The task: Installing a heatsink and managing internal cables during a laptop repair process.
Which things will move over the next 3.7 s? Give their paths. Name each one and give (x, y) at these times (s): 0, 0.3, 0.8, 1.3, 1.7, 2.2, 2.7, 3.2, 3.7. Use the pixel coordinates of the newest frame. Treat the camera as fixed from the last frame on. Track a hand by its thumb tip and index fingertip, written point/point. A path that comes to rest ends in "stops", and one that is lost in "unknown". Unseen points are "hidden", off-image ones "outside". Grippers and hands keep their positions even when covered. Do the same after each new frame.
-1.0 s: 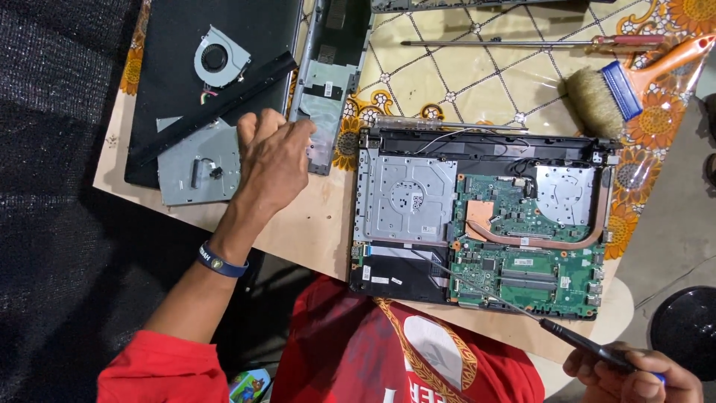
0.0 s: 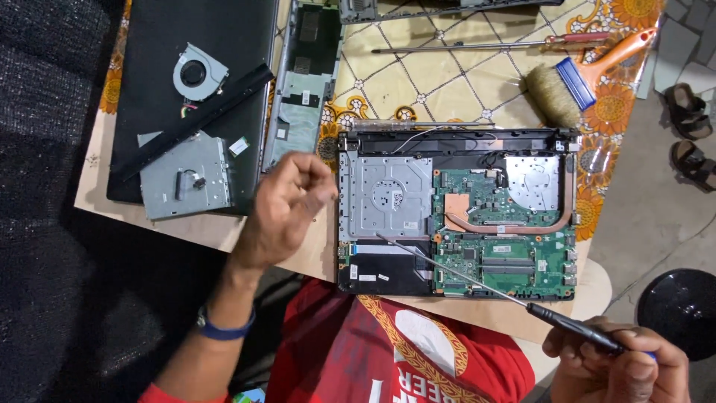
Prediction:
black screwdriver with blue cap: (526, 306) (518, 307) (508, 304) (506, 307) (540, 293) (552, 294) (561, 297) (678, 314) (676, 291)
tiny screw: hidden (353, 224) (360, 232) (366, 232) (428, 220) (465, 217) (464, 214) hidden hidden
left hand: (329, 190)/(330, 179) (347, 218)/(349, 210) (353, 229)/(355, 220) (364, 228)/(361, 222) (423, 213)/(420, 212) (462, 214)/(459, 209) (453, 211)/(454, 203) (486, 244)/(500, 228) (491, 238)/(506, 222)
right hand: (642, 357)/(627, 338) (643, 368)/(631, 343) (623, 362)/(613, 344) (622, 367)/(616, 347) (627, 344)/(619, 332) (629, 343)/(619, 331) (648, 348)/(636, 339) outside outside

